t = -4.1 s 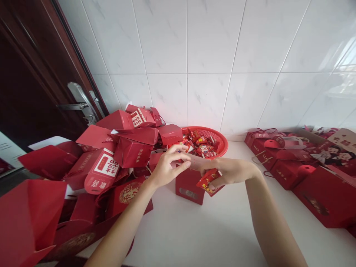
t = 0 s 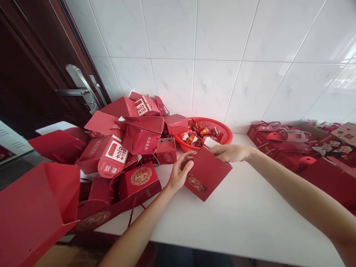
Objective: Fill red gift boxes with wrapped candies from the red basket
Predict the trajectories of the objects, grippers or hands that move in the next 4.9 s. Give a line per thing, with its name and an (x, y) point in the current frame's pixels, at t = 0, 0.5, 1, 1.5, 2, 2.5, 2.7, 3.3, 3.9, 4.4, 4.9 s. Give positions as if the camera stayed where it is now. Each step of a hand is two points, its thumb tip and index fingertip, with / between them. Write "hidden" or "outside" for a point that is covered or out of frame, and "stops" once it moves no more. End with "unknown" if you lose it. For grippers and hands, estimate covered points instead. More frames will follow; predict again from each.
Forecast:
red gift box with window: (206, 174) (187, 155) (197, 164) (203, 169) (209, 180) (210, 181) (223, 176) (334, 132) (321, 137) stops
small red gift box with cord handles: (140, 183) (140, 183) (140, 183) (140, 183) (140, 183) (140, 183) (140, 183) (140, 183) (140, 183) (137, 185) (167, 169)
left hand: (193, 160)/(193, 154) (169, 157)/(169, 147) (183, 153)/(186, 150) (193, 158)/(194, 156) (198, 165)/(196, 157) (197, 168)/(197, 163) (199, 171)/(202, 165) (203, 172)/(206, 174) (205, 176)/(209, 180) (208, 197)/(213, 188) (215, 206)/(219, 210)
right hand: (213, 165)/(206, 169) (211, 150)/(209, 127) (201, 158)/(199, 153) (209, 163)/(205, 159) (219, 164)/(211, 159) (221, 164)/(213, 164) (236, 160)/(228, 161) outside/(352, 118) (295, 116)/(289, 114) (142, 192)/(140, 173) (177, 183)/(172, 151)

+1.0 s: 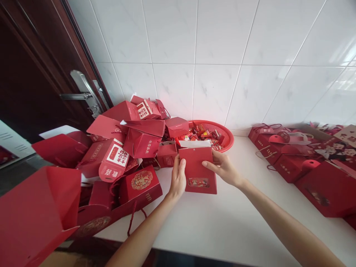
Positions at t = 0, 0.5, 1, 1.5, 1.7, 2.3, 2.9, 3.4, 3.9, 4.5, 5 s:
red gift box with window: (198, 168) (204, 173) (209, 184) (209, 185) (222, 180) (336, 134) (323, 140) stops
small red gift box with cord handles: (141, 187) (141, 187) (141, 187) (141, 187) (141, 187) (141, 187) (141, 187) (137, 189) (168, 173) (194, 177) (197, 177)
left hand: (184, 157)/(187, 153) (194, 162)/(195, 159) (199, 169)/(197, 160) (198, 172)/(198, 167) (200, 175)/(203, 169) (204, 176)/(207, 178) (206, 181)/(210, 184) (210, 202)/(214, 192) (217, 211)/(221, 215) (194, 156)/(197, 157) (189, 162)/(196, 161)
right hand: (202, 161)/(200, 157) (210, 167)/(206, 163) (220, 167)/(212, 163) (222, 167)/(214, 167) (238, 164)/(230, 164) outside/(354, 120) (295, 119)/(290, 117) (143, 197)/(141, 177) (178, 187)/(172, 155) (201, 189)/(203, 163) (199, 160)/(200, 167)

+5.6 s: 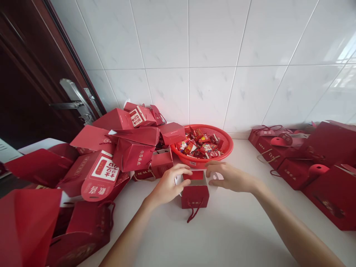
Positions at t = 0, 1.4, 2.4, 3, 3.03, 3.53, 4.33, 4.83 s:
left hand: (189, 180)/(193, 176) (190, 191)/(186, 165) (190, 176)/(186, 163) (181, 166)/(184, 163) (180, 166)/(183, 163) (176, 165)/(179, 167) (196, 157)/(198, 161) (191, 154)/(194, 151)
right hand: (209, 182)/(209, 183) (206, 195)/(193, 164) (207, 199)/(194, 164) (207, 152)/(205, 144) (206, 154)/(203, 144) (204, 160)/(205, 159) (200, 167)/(200, 166) (207, 151)/(209, 152)

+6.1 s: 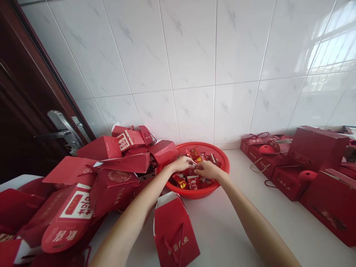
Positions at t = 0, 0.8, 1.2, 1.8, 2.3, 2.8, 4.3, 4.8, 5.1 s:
handful of wrapped candies: (197, 168) (203, 154) (207, 152) (206, 152) (207, 154) (206, 155) (209, 155) stops
left hand: (193, 168)/(195, 168) (191, 164)/(194, 165) (193, 176)/(200, 171) (190, 168)/(196, 168) (191, 153)/(197, 151) (199, 160)/(203, 158) (190, 177)/(190, 175) (188, 186)/(191, 175) (192, 163)/(194, 157)
right hand: (196, 172)/(198, 176) (200, 155)/(206, 159) (203, 151)/(208, 156) (204, 152)/(208, 155) (202, 157)/(204, 154) (199, 155)/(205, 153) (206, 155)/(207, 154) stops

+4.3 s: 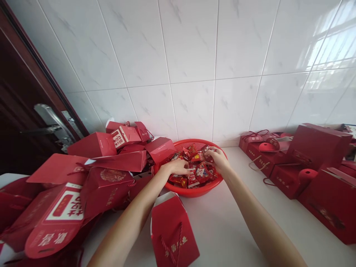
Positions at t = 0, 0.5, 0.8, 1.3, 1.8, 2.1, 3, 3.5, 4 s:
left hand: (188, 175)/(187, 173) (186, 184)/(189, 173) (190, 161)/(192, 154) (186, 161)/(194, 154) (188, 165)/(189, 162) (185, 174)/(186, 171) (187, 150)/(192, 150) (182, 160)/(187, 153) (187, 163)/(188, 158)
right hand: (204, 153)/(206, 152) (202, 151)/(204, 152) (203, 152)/(206, 152) (202, 153)/(206, 154) (203, 153)/(204, 153) (202, 153)/(204, 154) (198, 157)/(202, 157) stops

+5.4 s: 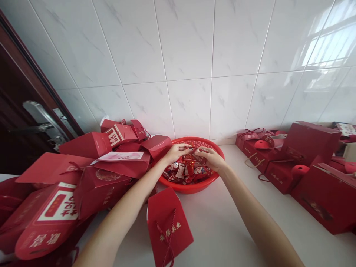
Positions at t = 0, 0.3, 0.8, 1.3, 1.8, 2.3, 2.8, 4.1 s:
small red gift box with cord handles: (169, 225) (169, 225) (169, 225) (169, 225) (169, 225) (169, 225) (169, 225) (198, 225)
handful of wrapped candies: (200, 153) (202, 152) (205, 152) (204, 151) (204, 151) (202, 151) (198, 156) (199, 161)
red and white wrapped candy: hidden hidden hidden (185, 145) (185, 145) (187, 148) (186, 157) (181, 180)
left hand: (193, 151)/(193, 146) (188, 144)/(191, 145) (183, 162)/(184, 164) (184, 146)/(187, 146) (186, 147)/(188, 145) (188, 150)/(189, 144) (184, 159)/(183, 147) (192, 220)/(194, 229)
right hand: (193, 153)/(197, 152) (195, 151)/(198, 151) (200, 148)/(202, 148) (200, 147)/(203, 149) (199, 149)/(202, 149) (199, 147)/(200, 146) (195, 155)/(194, 154) (192, 168)/(193, 169)

